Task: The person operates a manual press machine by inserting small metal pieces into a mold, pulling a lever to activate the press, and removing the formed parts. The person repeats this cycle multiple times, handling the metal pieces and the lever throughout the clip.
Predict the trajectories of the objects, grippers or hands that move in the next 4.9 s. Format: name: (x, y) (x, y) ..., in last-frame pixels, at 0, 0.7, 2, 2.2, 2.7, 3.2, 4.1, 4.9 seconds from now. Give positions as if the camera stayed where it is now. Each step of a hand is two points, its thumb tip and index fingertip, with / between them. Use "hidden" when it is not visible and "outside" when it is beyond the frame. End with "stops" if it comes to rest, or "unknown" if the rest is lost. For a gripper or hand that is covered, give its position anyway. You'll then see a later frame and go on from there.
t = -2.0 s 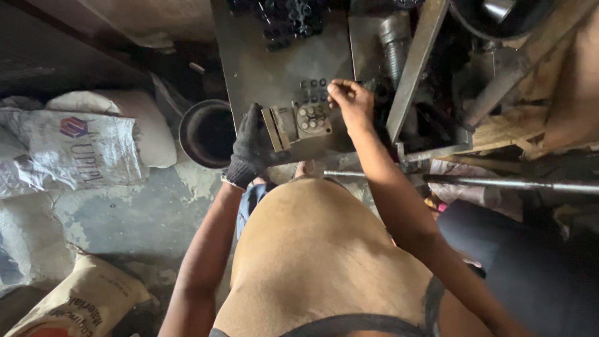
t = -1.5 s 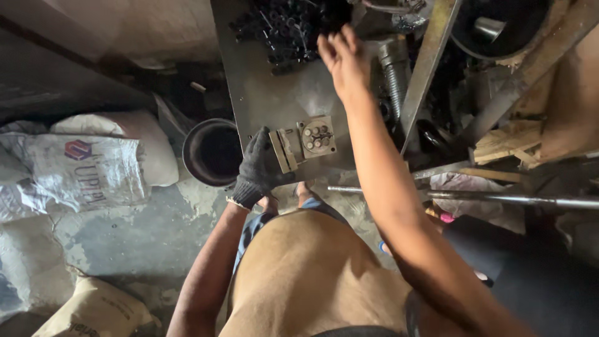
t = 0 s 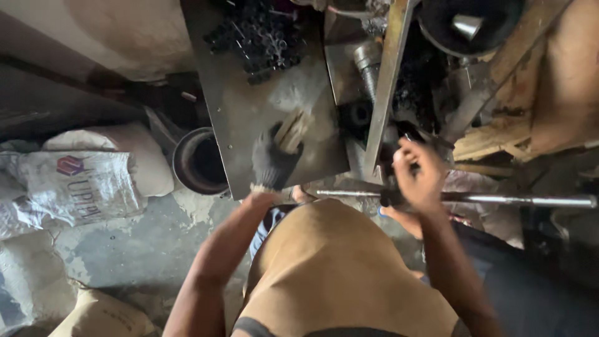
metal mold: (292, 132) hidden (346, 36) stops
long steel clamp handle bar: (402, 197) (402, 197) (402, 197) (416, 189) (375, 191) (408, 184) (383, 191) (368, 190)
left hand: (299, 145)/(279, 124) (331, 48)/(319, 29) (308, 120)/(306, 103) (274, 162)/(272, 149) (272, 181)/(274, 168) (338, 209)/(341, 185) (314, 219)/(292, 219) (326, 211)/(323, 211)
right hand: (397, 155)/(403, 143) (402, 139)/(408, 135) (475, 181)/(485, 172) (443, 212)/(465, 198) (344, 208)/(334, 201) (566, 156)/(578, 149) (507, 144)/(486, 145) (531, 133)/(531, 125)

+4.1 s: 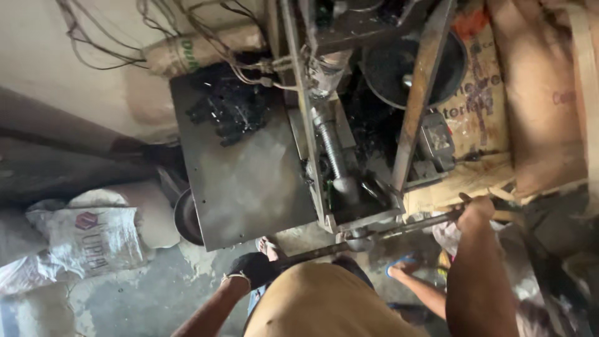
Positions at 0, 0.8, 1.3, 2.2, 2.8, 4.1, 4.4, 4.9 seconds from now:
small press control lever: hidden (471, 167) (449, 146) (449, 136) (448, 131) (454, 128) stops
left hand: (285, 270)/(267, 271) (300, 262)/(298, 262) (303, 261)/(298, 261) (320, 274)/(310, 273) (318, 270)/(309, 272) (322, 268)/(313, 269) stops
right hand: (485, 192)/(464, 193) (492, 181)/(493, 174) (447, 141)/(446, 132) (446, 131)/(445, 128) (446, 127)/(444, 124) (451, 125)/(449, 122) stops

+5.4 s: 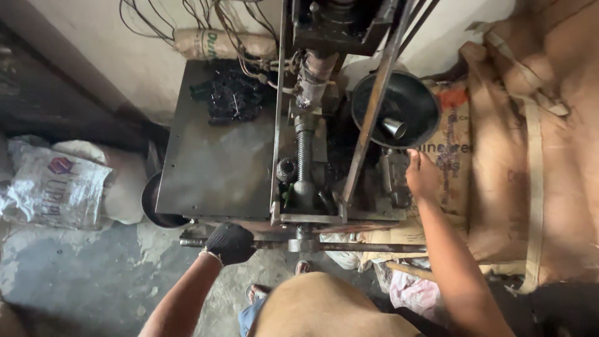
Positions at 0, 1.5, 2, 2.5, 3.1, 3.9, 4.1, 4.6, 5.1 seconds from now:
long steel clamp handle bar: (304, 245) (307, 234) (310, 243) (311, 255) (320, 242) (328, 248) (308, 233) (329, 239) (322, 242)
small press control lever: (413, 159) (416, 200) (416, 190) hidden hidden hidden hidden hidden hidden
left hand: (251, 248)/(243, 248) (245, 241)/(234, 237) (220, 233)/(212, 233) (218, 238)/(211, 238) (220, 235)/(212, 232) (236, 233)/(236, 230) (231, 227)/(238, 217) (197, 193)/(201, 186) (199, 197)/(204, 190)
right hand: (413, 152)/(410, 150) (417, 197)/(417, 191) (416, 181)/(414, 173) (326, 105)/(326, 98) (451, 119)/(454, 109) (484, 235)/(463, 241) (400, 239)/(367, 239) (281, 214)/(284, 213) (421, 228)/(410, 218)

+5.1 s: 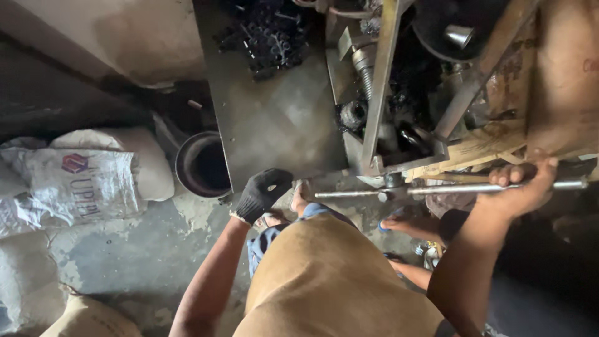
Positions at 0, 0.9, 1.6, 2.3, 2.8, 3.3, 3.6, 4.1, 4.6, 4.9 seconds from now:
metal mold: (354, 41) (335, 61) (287, 130) (290, 147) (304, 150) (305, 153) (295, 158) (288, 144) (270, 150) (275, 148)
left hand: (286, 188)/(287, 179) (349, 55)/(329, 39) (291, 142)/(272, 115) (303, 145)/(286, 121) (318, 160)/(317, 116) (312, 164)/(316, 122) (302, 169)/(303, 129) (286, 161)/(273, 120) (264, 180)/(246, 129) (265, 179)/(248, 131)
right hand: (556, 166)/(535, 157) (376, 56)/(371, 64) (397, 145)/(398, 136) (397, 143)/(399, 140) (400, 138)/(402, 135) (400, 138)/(402, 134) (400, 136)/(402, 133) (391, 147)/(390, 142) (269, 152)/(271, 149) (280, 151)/(278, 151)

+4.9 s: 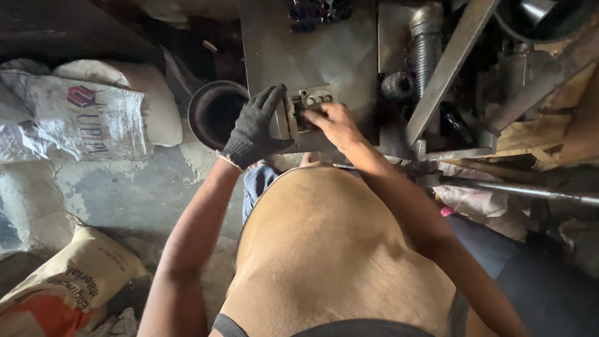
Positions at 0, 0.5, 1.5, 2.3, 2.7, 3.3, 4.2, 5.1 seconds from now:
metal mold: (301, 110) (306, 117) (297, 115) (341, 71) (390, 22) (399, 1) stops
black molded ring cluster: (311, 108) (322, 60) hidden hidden hidden hidden hidden hidden
left hand: (288, 143)/(279, 87) (299, 154)/(264, 100) (290, 143)/(270, 94) (345, 88)/(328, 63) (390, 45)/(366, 16) (394, 13)/(392, 3) (373, 58)/(370, 33) (297, 151)/(301, 136)
right hand: (308, 115)/(306, 115) (349, 68)/(345, 68) (322, 137)/(308, 95) (449, 121)/(462, 110) (448, 122)/(456, 114) (451, 115)/(456, 111) (496, 144)/(509, 129) (414, 186)/(389, 180)

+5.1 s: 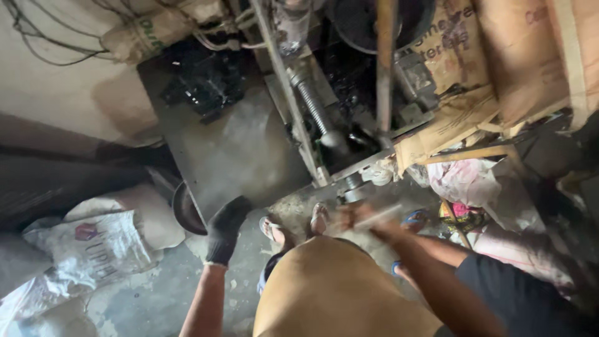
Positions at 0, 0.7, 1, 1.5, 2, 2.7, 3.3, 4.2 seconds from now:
long steel clamp handle bar: (356, 195) (363, 205) (363, 201) (362, 200) (357, 204) (350, 204) (355, 204) (361, 205)
small press control lever: hidden hidden hidden (462, 99) (462, 99) (436, 80) (431, 71) (434, 66)
left hand: (244, 213)/(244, 200) (314, 227)/(312, 216) (291, 240)/(284, 238) (288, 237)/(274, 236) (307, 229)/(305, 230) (305, 237)/(302, 236) (316, 236)/(308, 239) (320, 233)/(310, 240)
right hand: (361, 205)/(339, 207) (495, 153)/(508, 141) (491, 135)/(492, 127) (465, 133)/(452, 131) (488, 115)/(498, 107) (432, 76)/(430, 69) (431, 67)/(430, 63) (432, 64)/(431, 58)

